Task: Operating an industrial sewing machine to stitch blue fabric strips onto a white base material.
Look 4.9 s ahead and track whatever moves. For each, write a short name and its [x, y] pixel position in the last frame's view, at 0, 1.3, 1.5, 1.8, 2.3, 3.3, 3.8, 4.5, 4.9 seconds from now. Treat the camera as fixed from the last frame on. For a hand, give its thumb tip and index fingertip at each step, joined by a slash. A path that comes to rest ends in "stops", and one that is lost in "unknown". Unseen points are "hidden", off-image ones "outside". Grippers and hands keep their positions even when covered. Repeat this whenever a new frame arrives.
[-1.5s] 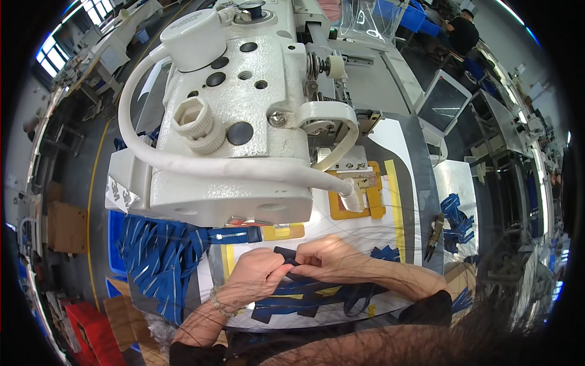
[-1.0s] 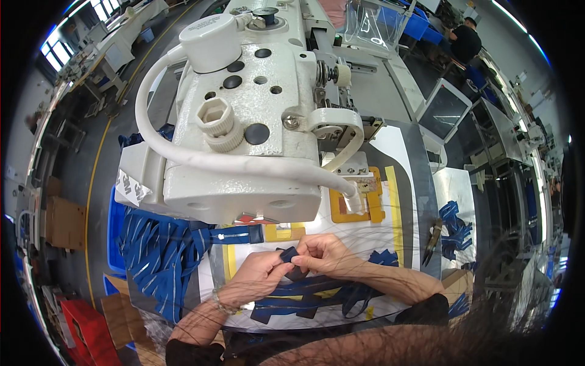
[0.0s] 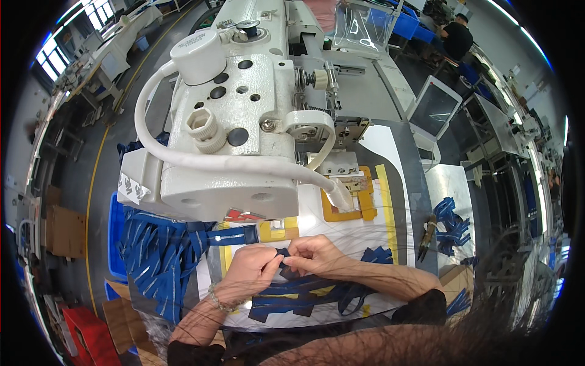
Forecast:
small dark fabric tab: [283, 254] [275, 223] [274, 222] [280, 224] [279, 225] stops
left hand: [282, 258]/[269, 265] [284, 261]/[283, 233] [283, 259]/[284, 233] [275, 253]/[277, 224] [273, 258]/[275, 226] [266, 252]/[270, 233] [279, 291]/[277, 277] [279, 285]/[278, 274] [303, 294]/[311, 237]
right hand: [284, 261]/[294, 265] [279, 219]/[293, 227] [278, 220]/[294, 228] [293, 227]/[291, 215] [310, 239]/[291, 226] [311, 237]/[289, 228] [344, 270]/[345, 256] [345, 290]/[341, 289] [335, 298]/[327, 296]

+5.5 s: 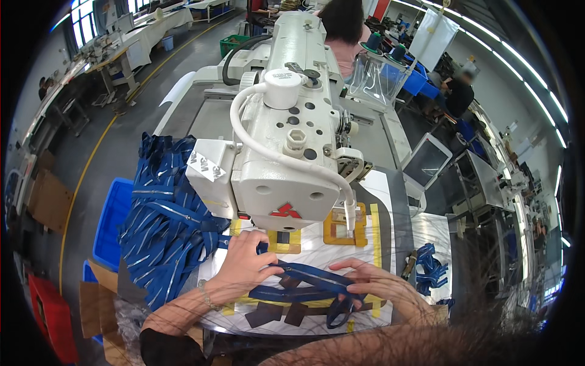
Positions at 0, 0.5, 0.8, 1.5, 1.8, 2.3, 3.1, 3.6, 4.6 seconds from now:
blue zipper strip: [313, 275] [335, 246] [329, 240] [335, 241] [333, 238] [328, 239] [363, 239] [381, 242] [365, 237]
left hand: [280, 268]/[273, 261] [286, 264]/[296, 250] [286, 253]/[292, 241] [268, 257]/[272, 246] [268, 263]/[270, 252] [268, 269]/[273, 258] [285, 294]/[293, 263] [288, 295]/[295, 265] [282, 300]/[289, 270]
right hand: [346, 290]/[330, 269] [373, 241]/[356, 232] [374, 237]/[369, 227] [330, 253]/[313, 244] [326, 251]/[309, 242] [296, 200]/[300, 184] [322, 253]/[312, 245] [325, 258]/[318, 253] [310, 259]/[300, 247]

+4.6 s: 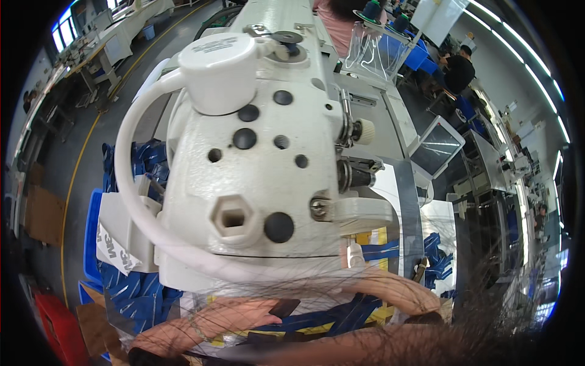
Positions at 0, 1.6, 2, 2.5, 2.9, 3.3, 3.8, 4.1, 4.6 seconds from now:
blue zipper strip: [370, 252] hidden hidden [386, 256] [371, 257] [373, 256] [379, 254] stops
left hand: [276, 322]/[281, 290] [286, 320]/[291, 286] [285, 320]/[292, 286] [289, 318]/[294, 284] [275, 307]/[279, 282] [252, 280]/[263, 264] stops
right hand: [305, 279]/[291, 267] [326, 273]/[315, 259] [331, 274]/[324, 261] [324, 270]/[305, 263] [317, 273]/[290, 270] [309, 275]/[295, 268] [304, 273]/[294, 268] [298, 257]/[291, 255] [296, 265]/[286, 261]

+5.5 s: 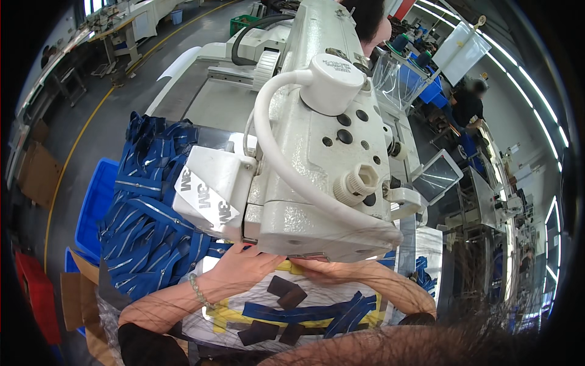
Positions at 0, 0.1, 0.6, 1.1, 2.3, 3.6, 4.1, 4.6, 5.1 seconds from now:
blue zipper strip: [384, 261] [384, 261] [377, 259] [366, 258] [356, 258] [333, 258] [332, 258] [328, 258] [306, 256]
left hand: [264, 269]/[282, 254] [265, 269]/[282, 254] [265, 272]/[267, 258] [264, 271]/[268, 254] [270, 269]/[279, 249] [266, 267]/[271, 261] stops
right hand: [311, 269]/[293, 258] [309, 274]/[292, 258] [303, 279]/[291, 265] [302, 275]/[289, 263] [308, 271]/[302, 259] [321, 280]/[311, 264] [317, 277]/[310, 261] [317, 282]/[308, 266] [312, 267]/[303, 257]

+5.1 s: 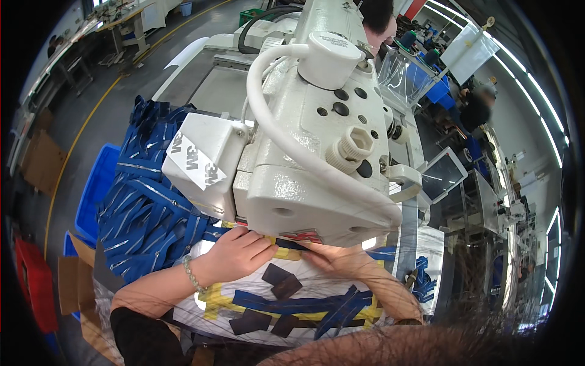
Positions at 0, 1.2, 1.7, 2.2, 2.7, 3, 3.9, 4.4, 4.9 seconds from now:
blue zipper strip: [303, 246] [325, 249] [370, 256] [375, 256] [381, 258] hidden hidden [387, 248] [371, 251]
left hand: [261, 257]/[272, 248] [268, 257]/[284, 246] [265, 273]/[283, 261] [273, 297]/[293, 273] [274, 298]/[294, 274] [272, 298]/[293, 273] [275, 300]/[296, 274] [272, 301]/[284, 280] [265, 302]/[275, 280]
right hand: [310, 258]/[300, 246] [322, 263]/[312, 255] [318, 263]/[308, 251] [316, 260]/[306, 251] [316, 261]/[306, 253] [317, 264]/[307, 254] [319, 267]/[310, 254] [317, 263]/[308, 253] [296, 266]/[285, 251]

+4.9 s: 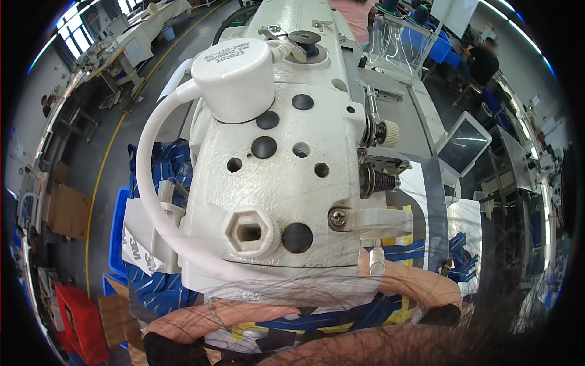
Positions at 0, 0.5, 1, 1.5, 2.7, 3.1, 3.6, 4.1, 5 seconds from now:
blue zipper strip: [395, 253] [410, 251] [408, 254] [408, 256] [408, 253] [407, 254] [405, 254] [407, 255] [392, 254]
left hand: [293, 316]/[302, 292] [297, 313]/[308, 288] [288, 304]/[299, 282] [276, 276]/[288, 260] [276, 272]/[293, 262] [274, 272]/[292, 262] [274, 270]/[293, 259] [275, 272]/[291, 262] [277, 276]/[285, 258]
right hand: [317, 279]/[302, 266] [341, 271]/[328, 260] [340, 270]/[331, 263] [316, 246]/[293, 253] [342, 262]/[328, 252] [338, 261]/[327, 256] [332, 278]/[311, 264] [327, 275]/[308, 264] [320, 281]/[306, 271]

